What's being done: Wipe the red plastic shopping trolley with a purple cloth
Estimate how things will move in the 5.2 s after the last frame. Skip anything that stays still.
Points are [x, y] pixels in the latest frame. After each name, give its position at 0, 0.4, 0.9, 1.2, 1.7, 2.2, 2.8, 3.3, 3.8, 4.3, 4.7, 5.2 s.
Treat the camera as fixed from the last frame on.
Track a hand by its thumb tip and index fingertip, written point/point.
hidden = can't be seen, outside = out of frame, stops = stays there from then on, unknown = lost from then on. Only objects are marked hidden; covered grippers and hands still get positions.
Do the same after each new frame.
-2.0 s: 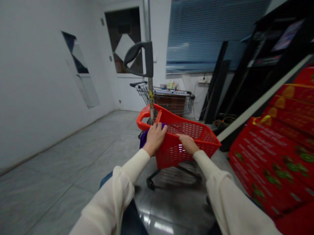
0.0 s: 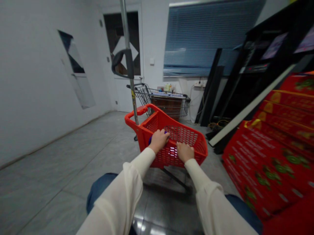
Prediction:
red plastic shopping trolley: [168, 139] [167, 138] [166, 138] [165, 138] [164, 137] [163, 136] [160, 134] [160, 135] [160, 133] [161, 133] stops
purple cloth: [153, 138] [153, 140] [168, 135] [162, 142] [175, 138] [171, 139] [163, 136] [162, 136] [162, 137] [159, 137] [158, 139] [151, 139]
left hand: [167, 137]/[166, 136] [167, 138]/[167, 135] [172, 140]/[171, 137] [175, 142]/[174, 139] [177, 143]/[177, 140] [174, 143]/[175, 140] [168, 142]/[169, 139] [166, 142]/[167, 138] [166, 144]/[167, 141] [162, 143]/[164, 139] [160, 147]/[162, 143] [154, 145]/[156, 141]
right hand: [178, 143]/[179, 147] [180, 144]/[182, 148] [183, 146]/[183, 149] [183, 147]/[182, 149] [185, 148]/[183, 150] [181, 150]/[180, 151] [178, 152]/[175, 151] [173, 153]/[173, 155] [174, 151]/[173, 151] [169, 152]/[170, 151] [171, 151]/[173, 152] [169, 151]/[171, 154]

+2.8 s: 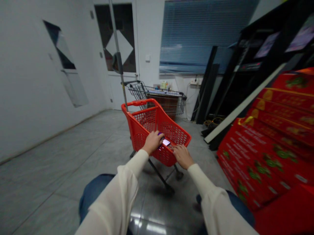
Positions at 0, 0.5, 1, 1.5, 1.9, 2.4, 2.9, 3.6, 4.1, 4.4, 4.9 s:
red plastic shopping trolley: [156, 133] [156, 133] [156, 131] [157, 132] [157, 131] [159, 132] [161, 131] stops
purple cloth: [159, 134] [158, 135] [158, 135] [155, 135] [154, 138] [147, 138] [137, 151] [146, 140] [147, 141] [147, 139] [150, 139]
left hand: [164, 141]/[165, 138] [162, 140]/[163, 137] [162, 143]/[163, 139] [158, 142]/[160, 138] [156, 146]/[158, 142] [150, 144]/[152, 140] [153, 145]/[154, 141] [153, 144]/[153, 140] [153, 144]/[153, 140] [153, 143]/[153, 139] [156, 144]/[156, 141]
right hand: [174, 150]/[171, 150] [169, 151]/[169, 153] [170, 150]/[169, 149] [165, 151]/[166, 150] [168, 150]/[170, 150] [165, 150]/[168, 152] [165, 149]/[167, 151] [163, 148]/[165, 150] [164, 148]/[165, 150] [163, 148]/[164, 150] [169, 148]/[167, 148]

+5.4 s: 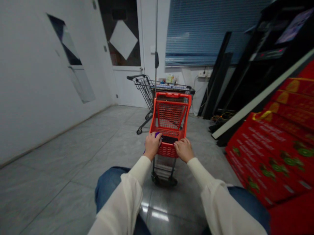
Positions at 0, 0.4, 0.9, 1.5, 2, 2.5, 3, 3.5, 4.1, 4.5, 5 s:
red plastic shopping trolley: [170, 126] [171, 126] [174, 125] [175, 125] [175, 125] [176, 125] [176, 126] [178, 126] [181, 126] [184, 126] [187, 130]
purple cloth: [156, 134] [157, 135] [160, 136] [165, 139] [165, 137] [157, 134] [158, 134] [154, 133] [159, 137] [159, 133] [150, 141]
left hand: [160, 139]/[160, 134] [161, 139]/[161, 137] [164, 140]/[164, 136] [167, 143]/[168, 139] [166, 142]/[167, 138] [162, 138]/[162, 135] [164, 139]/[164, 136] [158, 136]/[158, 133] [162, 140]/[162, 137] [162, 136]/[161, 134] [162, 134]/[161, 132]
right hand: [174, 144]/[174, 147] [172, 142]/[170, 141] [174, 142]/[172, 143] [174, 141]/[172, 137] [173, 141]/[171, 139] [175, 141]/[173, 139] [176, 141]/[173, 139] [171, 142]/[170, 141] [170, 137]/[171, 134] [173, 134]/[174, 134] [170, 136]/[170, 135]

